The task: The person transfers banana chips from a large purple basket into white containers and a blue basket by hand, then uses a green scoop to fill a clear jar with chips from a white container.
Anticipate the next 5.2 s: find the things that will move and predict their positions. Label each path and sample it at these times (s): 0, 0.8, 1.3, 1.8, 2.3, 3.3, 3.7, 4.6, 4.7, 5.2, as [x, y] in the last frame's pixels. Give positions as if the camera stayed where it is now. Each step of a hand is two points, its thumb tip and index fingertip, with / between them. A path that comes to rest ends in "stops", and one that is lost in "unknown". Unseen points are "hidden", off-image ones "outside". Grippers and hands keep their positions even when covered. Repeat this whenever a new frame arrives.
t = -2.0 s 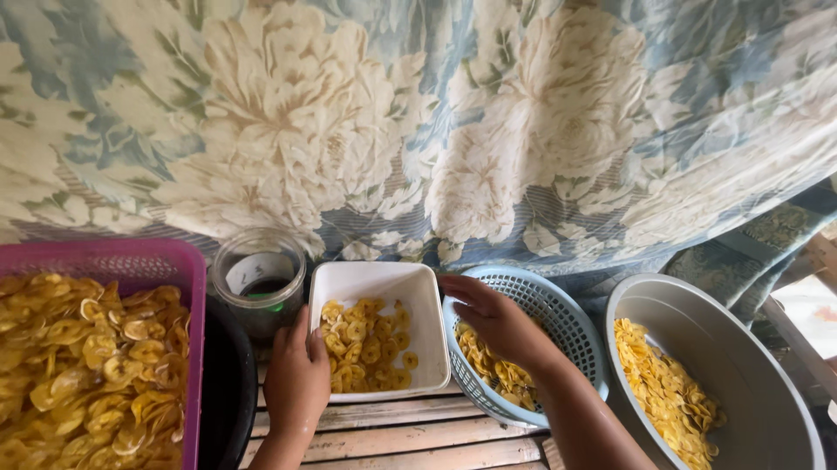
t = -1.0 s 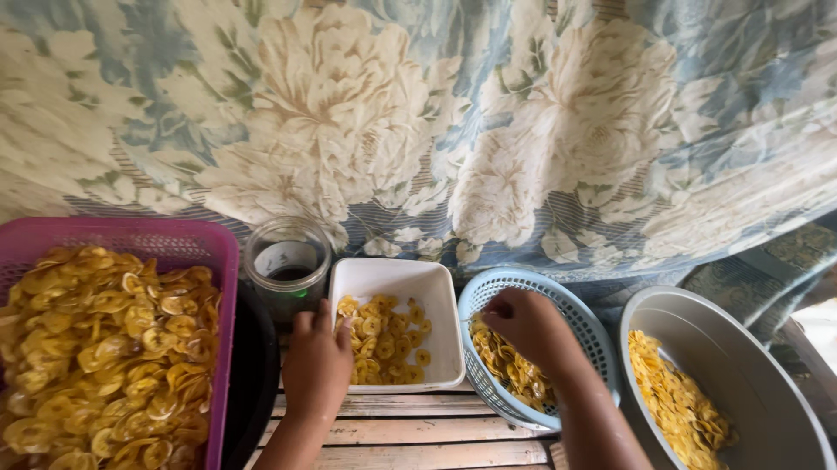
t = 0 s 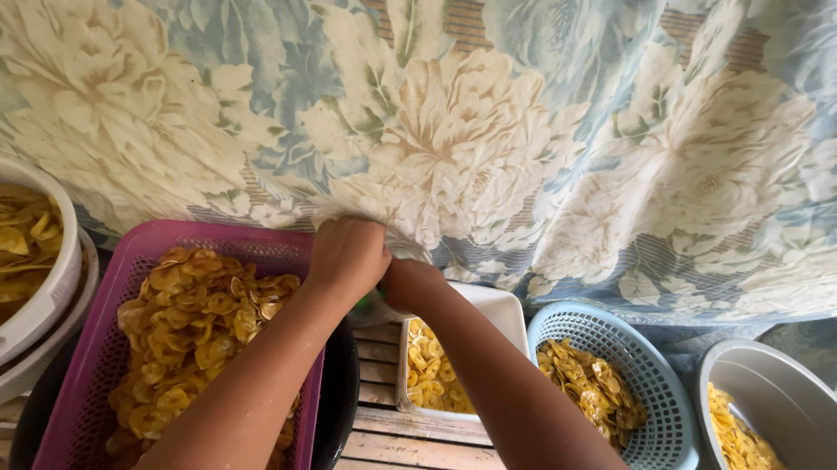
clear jar of dark syrup: [379, 287] [390, 284] [388, 282] [392, 284] [396, 290] [397, 294] [400, 288] [392, 295] [392, 296] [385, 284]
green plastic scoop: hidden [407, 287] [467, 292] [468, 343] [422, 287] [464, 301] [483, 347] [465, 310] [462, 306] [452, 286]
left hand: [380, 246]/[372, 247] [394, 244]/[382, 251] [390, 241]/[383, 243] [390, 246]/[381, 254] [391, 252]/[384, 261] [404, 253]/[391, 256] [403, 250]/[391, 255] [402, 252]/[392, 253] [402, 250]/[391, 252] [387, 246]/[374, 252]
right hand: [385, 283]/[385, 283] [435, 290]/[431, 287] [516, 308]/[506, 309] [516, 377]/[511, 369] [461, 298]/[461, 294] [513, 316]/[503, 317] [515, 366]/[509, 354] [392, 288]/[387, 285] [392, 290]/[388, 284] [513, 288]/[503, 285]

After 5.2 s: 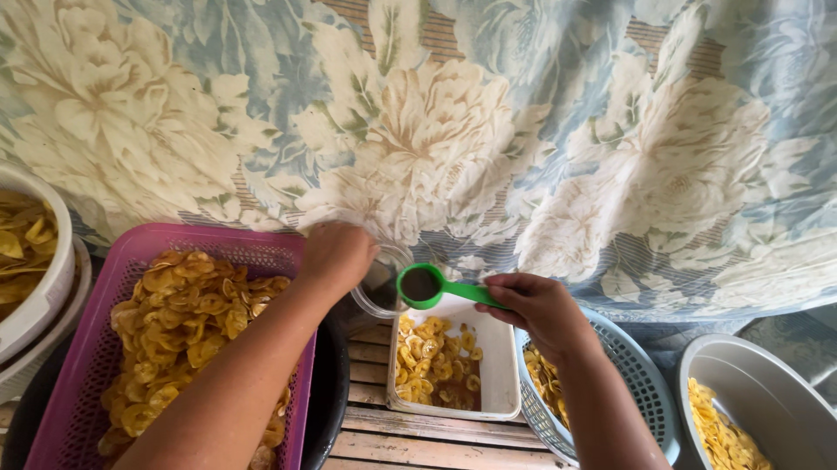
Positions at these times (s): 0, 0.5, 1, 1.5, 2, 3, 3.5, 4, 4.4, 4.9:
white square plastic container: [454, 356] [454, 356] [454, 356] [454, 356] [459, 346] [462, 355] [451, 353] [458, 351] [468, 348] [476, 343]
clear jar of dark syrup: [374, 286] [362, 273] [358, 278] [369, 292] stops
green plastic scoop: [439, 287] [450, 318] [374, 258] [369, 307] stops
left hand: [376, 249]/[363, 256] [327, 242]/[332, 246] [322, 241]/[334, 240] [398, 349]/[385, 348] [390, 360]/[387, 352] [395, 350]/[393, 337] [389, 361]/[382, 346] [393, 354]/[391, 354] [393, 358]/[390, 346] [394, 352]/[390, 337]
right hand: [497, 287]/[488, 284] [478, 343]/[471, 336] [420, 251]/[418, 234] [497, 370]/[512, 353] [515, 369]/[535, 327] [520, 391]/[532, 345] [515, 385]/[523, 343] [522, 385]/[531, 344] stops

